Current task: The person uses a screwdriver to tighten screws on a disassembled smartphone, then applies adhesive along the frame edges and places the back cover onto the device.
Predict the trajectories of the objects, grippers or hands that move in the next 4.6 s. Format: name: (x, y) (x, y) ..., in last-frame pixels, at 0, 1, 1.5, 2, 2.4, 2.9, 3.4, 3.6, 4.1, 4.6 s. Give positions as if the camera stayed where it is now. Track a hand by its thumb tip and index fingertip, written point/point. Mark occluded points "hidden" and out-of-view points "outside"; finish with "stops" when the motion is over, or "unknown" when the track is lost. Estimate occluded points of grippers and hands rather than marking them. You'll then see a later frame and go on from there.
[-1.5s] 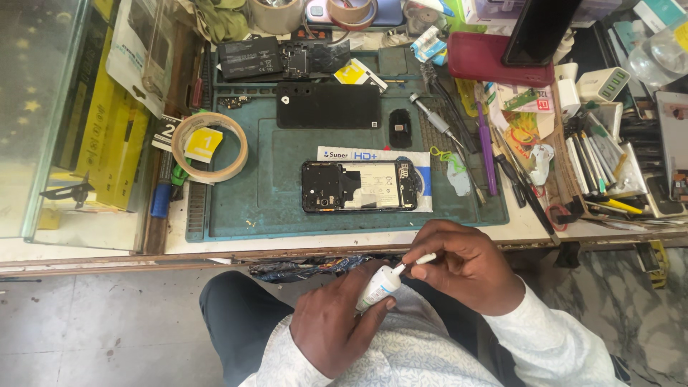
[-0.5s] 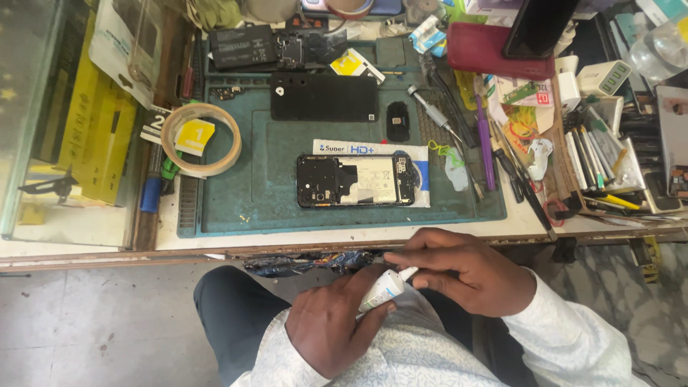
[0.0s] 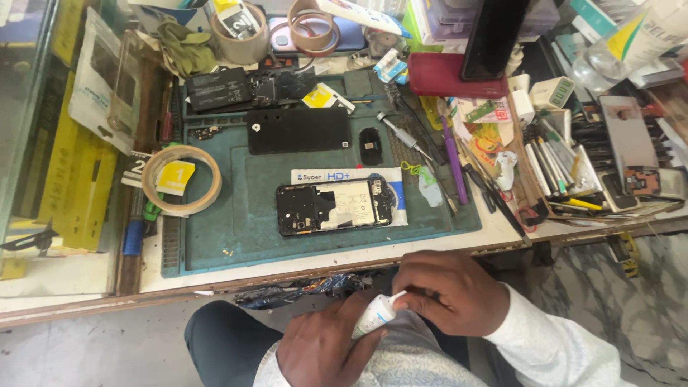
white adhesive tube: (374, 315) (425, 111) (349, 73) (342, 89) stops
dark phone back cover: (299, 130) (299, 130) (299, 130) (286, 132) (283, 132) (282, 121) (331, 211) (340, 229) (329, 202) (294, 317)
left hand: (380, 335)/(370, 290) (346, 318)/(336, 280) (342, 337)/(332, 298) outside outside/(94, 247) (54, 340)/(132, 207) (299, 220)/(298, 197) (304, 237)/(307, 216) (272, 232)/(268, 204) (270, 285)/(275, 269)
right hand: (400, 306)/(406, 294) (461, 121)/(468, 115) (365, 83)/(380, 78) (318, 142)/(311, 104) (313, 143)/(303, 103) (308, 120)/(309, 100) (373, 229)/(371, 219) (368, 262)/(367, 237) (363, 231)/(355, 190) (334, 294)/(304, 283)

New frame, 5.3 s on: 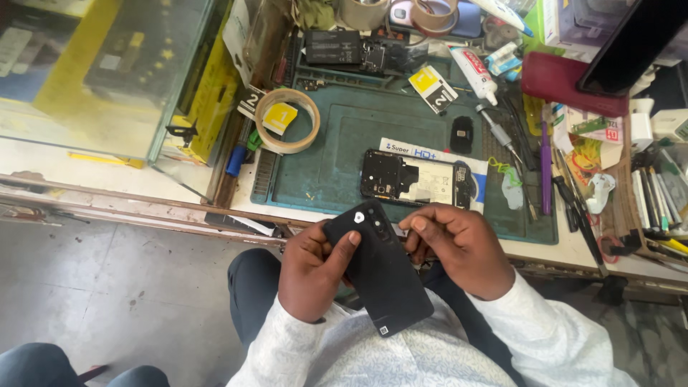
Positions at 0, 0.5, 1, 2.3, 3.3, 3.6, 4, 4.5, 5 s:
dark phone back cover: (378, 268) (388, 250) (420, 261) (436, 169) (420, 173) (419, 173) (419, 173) (419, 177) (419, 179)
left hand: (355, 235)/(360, 238) (366, 221)/(371, 221) (394, 231)/(397, 225) (355, 152)/(355, 134) (364, 168)/(366, 141) (365, 172)/(369, 142) (373, 181)/(372, 151) (372, 184)/(375, 156) (384, 198)/(384, 145)
right hand: (417, 223)/(402, 229) (431, 267)/(427, 262) (472, 268)/(413, 260) (448, 203)/(439, 157) (435, 207)/(420, 166) (434, 208)/(419, 167) (435, 208)/(419, 168) (432, 211)/(418, 172) (431, 215)/(418, 173)

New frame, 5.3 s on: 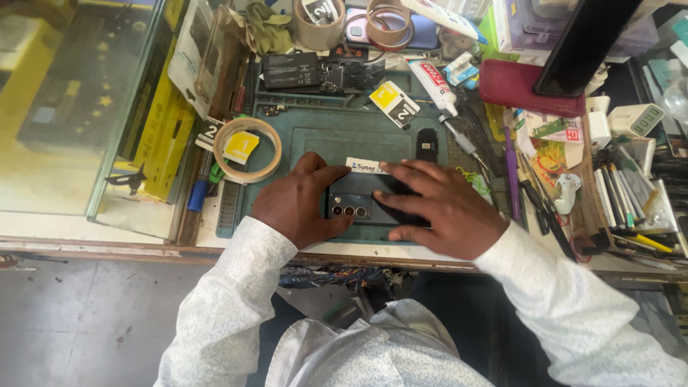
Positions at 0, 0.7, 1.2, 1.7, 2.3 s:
dark phone back cover: (378, 200) (391, 197) (397, 200) (404, 200) (403, 197)
left hand: (347, 224)/(344, 170) (371, 220)/(372, 181) (378, 221)/(393, 178) (399, 233)/(401, 179) (407, 230)/(403, 172)
right hand: (393, 240)/(382, 198) (417, 232)/(397, 212) (443, 231)/(432, 223) (470, 212)/(462, 198) (447, 216)/(443, 207)

